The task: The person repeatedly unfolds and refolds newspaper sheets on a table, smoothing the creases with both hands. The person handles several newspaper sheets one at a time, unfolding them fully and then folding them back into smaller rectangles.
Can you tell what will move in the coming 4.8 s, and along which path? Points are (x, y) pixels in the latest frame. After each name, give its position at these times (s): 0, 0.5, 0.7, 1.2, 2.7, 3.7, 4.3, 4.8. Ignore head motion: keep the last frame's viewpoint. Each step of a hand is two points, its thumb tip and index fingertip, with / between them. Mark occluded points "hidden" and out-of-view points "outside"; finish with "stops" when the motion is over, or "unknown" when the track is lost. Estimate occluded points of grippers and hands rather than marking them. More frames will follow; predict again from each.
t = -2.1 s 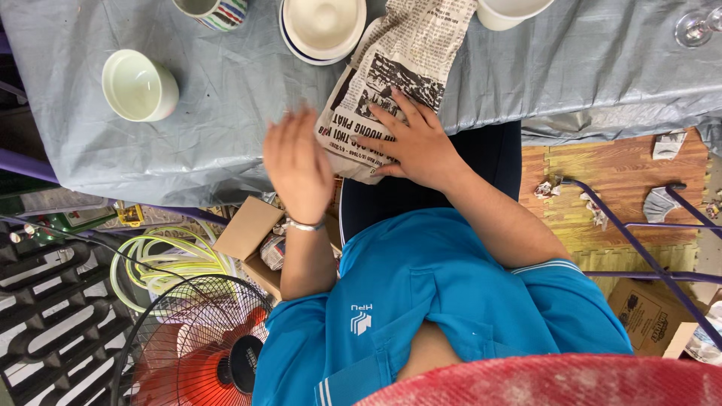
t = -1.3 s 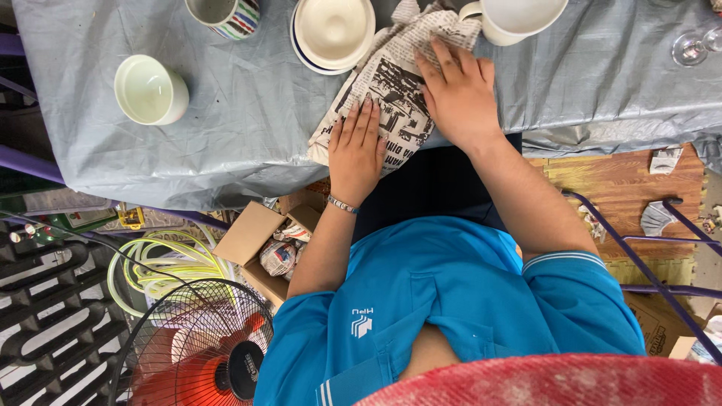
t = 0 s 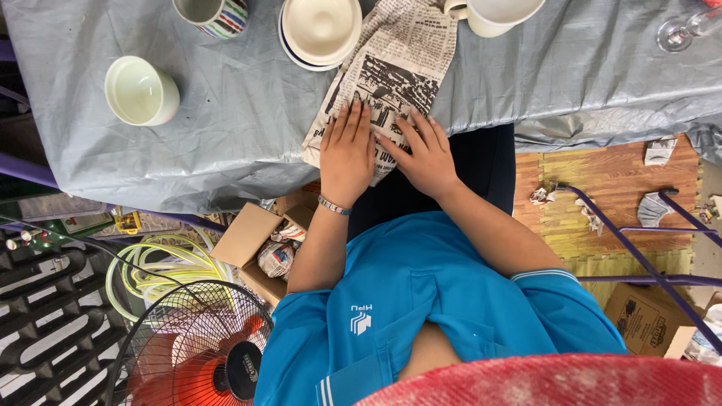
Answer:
black-and-white newspaper sheet: (390, 83) (386, 106) (397, 103) (389, 97) (418, 137) (417, 130) (427, 139) (427, 145)
left hand: (373, 135)/(366, 104) (375, 193)/(369, 155) (367, 133)/(362, 125) (379, 108)/(363, 88) (389, 145)/(361, 102) (390, 135)/(386, 107) (377, 145)/(386, 149) (382, 146)/(394, 137)
right hand: (395, 155)/(380, 136) (433, 144)/(431, 142) (438, 107)/(450, 122) (423, 82)/(440, 67) (460, 100)/(461, 93) (449, 129)/(441, 95) (466, 127)/(459, 92) (458, 135)/(450, 103)

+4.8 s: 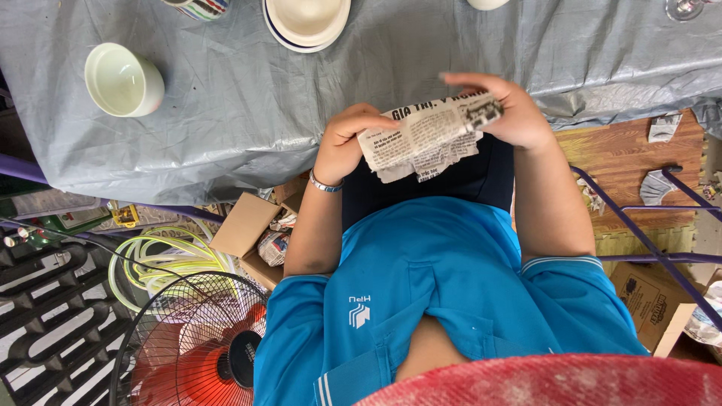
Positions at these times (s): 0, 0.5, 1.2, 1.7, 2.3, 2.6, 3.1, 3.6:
black-and-white newspaper sheet: (429, 133) (437, 134) (435, 120) (417, 115) (421, 131) (423, 129) (424, 138) (424, 147)
left hand: (382, 135)/(394, 125) (385, 138)/(400, 134) (375, 143)/(387, 124) (414, 126)/(417, 128) (432, 147)/(427, 135) (421, 141)/(415, 125) (404, 138)/(406, 104) (420, 156)/(408, 114)
right hand: (462, 121)/(454, 87) (467, 101)/(469, 104) (464, 107)/(465, 97) (421, 141)/(417, 92) (428, 145)/(412, 114) (427, 142)/(422, 111) (416, 146)/(417, 114) (429, 150)/(431, 140)

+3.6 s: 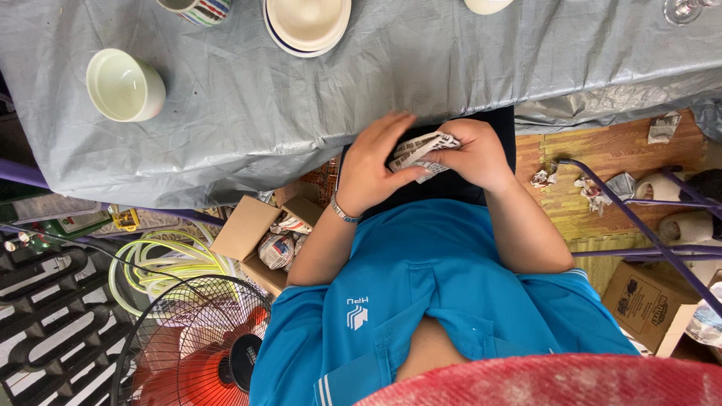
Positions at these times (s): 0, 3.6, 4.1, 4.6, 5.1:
newspaper sheet with red print and color photos: hidden outside outside outside (424, 108)
left hand: (419, 161)/(408, 119) (405, 97)/(403, 103) (409, 100)/(405, 105) (419, 105)/(417, 104) (424, 120)/(415, 79)
right hand: (428, 155)/(431, 144) outside (710, 24)/outside outside (444, 127)/(426, 117)

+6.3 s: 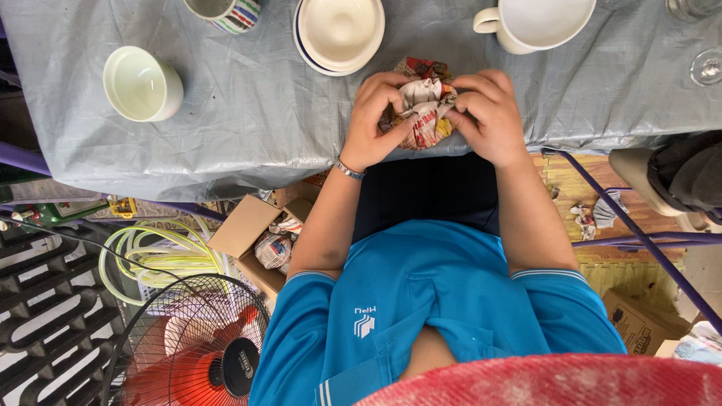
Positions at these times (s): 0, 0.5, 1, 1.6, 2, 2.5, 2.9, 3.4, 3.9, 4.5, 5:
newspaper sheet with red print and color photos: (423, 104) (418, 110) (425, 119) (442, 124) (446, 112) (448, 98) (405, 115) (424, 122) (426, 130) (461, 116) (427, 134)
small white dish with blue pattern: hidden hidden hidden (434, 114) (419, 108) (453, 102) (486, 96) hidden hidden hidden hidden
left hand: (415, 119)/(399, 106) (404, 154)/(408, 133) (431, 168)/(408, 96) (394, 131)/(396, 119) (381, 126)/(371, 108) (401, 133)/(396, 116) (351, 118)/(333, 100) (370, 121)/(361, 102) (375, 127)/(368, 108) (322, 177)/(329, 155) (429, 128)/(426, 94)
right hand: (446, 114)/(464, 107) (442, 148)/(440, 140) (438, 158)/(459, 129) (499, 113)/(514, 117) (430, 159)/(423, 143) (420, 141)/(416, 109) (518, 109)/(514, 92) unknown

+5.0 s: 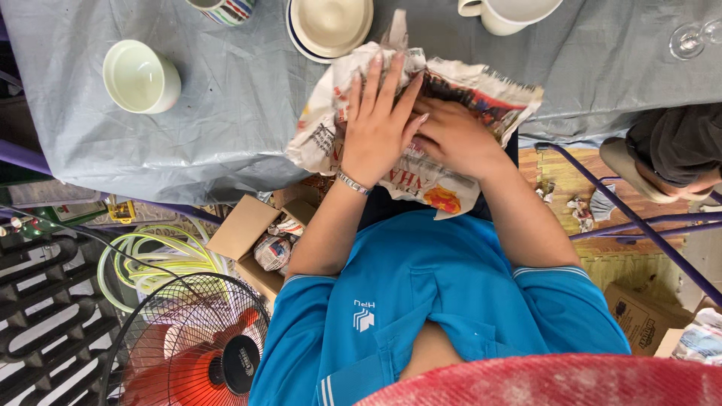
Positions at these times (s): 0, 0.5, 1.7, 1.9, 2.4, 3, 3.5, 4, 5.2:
newspaper sheet with red print and color photos: (417, 122) (416, 120) (414, 112) (425, 110) (423, 115) (398, 100) (395, 88) (390, 81) (373, 105)
left hand: (420, 116)/(416, 78) (388, 130)/(354, 82) (409, 120)/(403, 81) (409, 123)/(393, 72) (404, 125)/(390, 80) (383, 90)/(407, 69) (329, 64)/(345, 36) (374, 139)/(379, 114) (327, 138)/(342, 112)
right hand: (417, 145)/(406, 108) (439, 137)/(441, 96) (451, 134)/(463, 89) (507, 123)/(544, 81) (491, 157)/(488, 145) (397, 178)/(382, 140) (383, 162)/(361, 124) (373, 155)/(366, 120) (417, 147)/(401, 128)

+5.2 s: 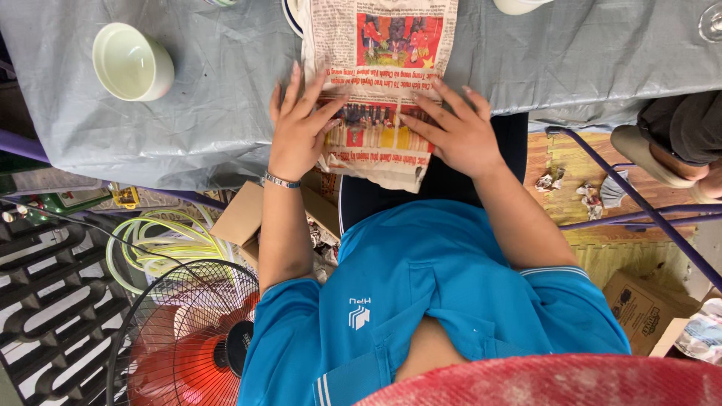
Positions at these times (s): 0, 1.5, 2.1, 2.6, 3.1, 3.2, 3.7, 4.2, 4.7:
newspaper sheet with red print and color photos: (379, 90) (408, 78) (430, 98) (416, 86) (399, 82) (394, 84) (392, 90) (395, 82) (402, 96)
left hand: (332, 124)/(347, 97) (421, 97)/(408, 52) (423, 111)/(414, 64) (427, 104)/(413, 57) (387, 80)/(359, 28) (362, 70)/(346, 26) (401, 166)/(394, 105) (384, 134)/(399, 103) (394, 123)/(391, 117)
right hand: (424, 135)/(408, 115) (460, 61)/(481, 47) (492, 90)/(514, 88) (444, 140)/(446, 128) (392, 161)/(383, 120) (390, 154)/(376, 123) (422, 138)/(408, 118) (444, 112)/(432, 96) (424, 135)/(430, 115)

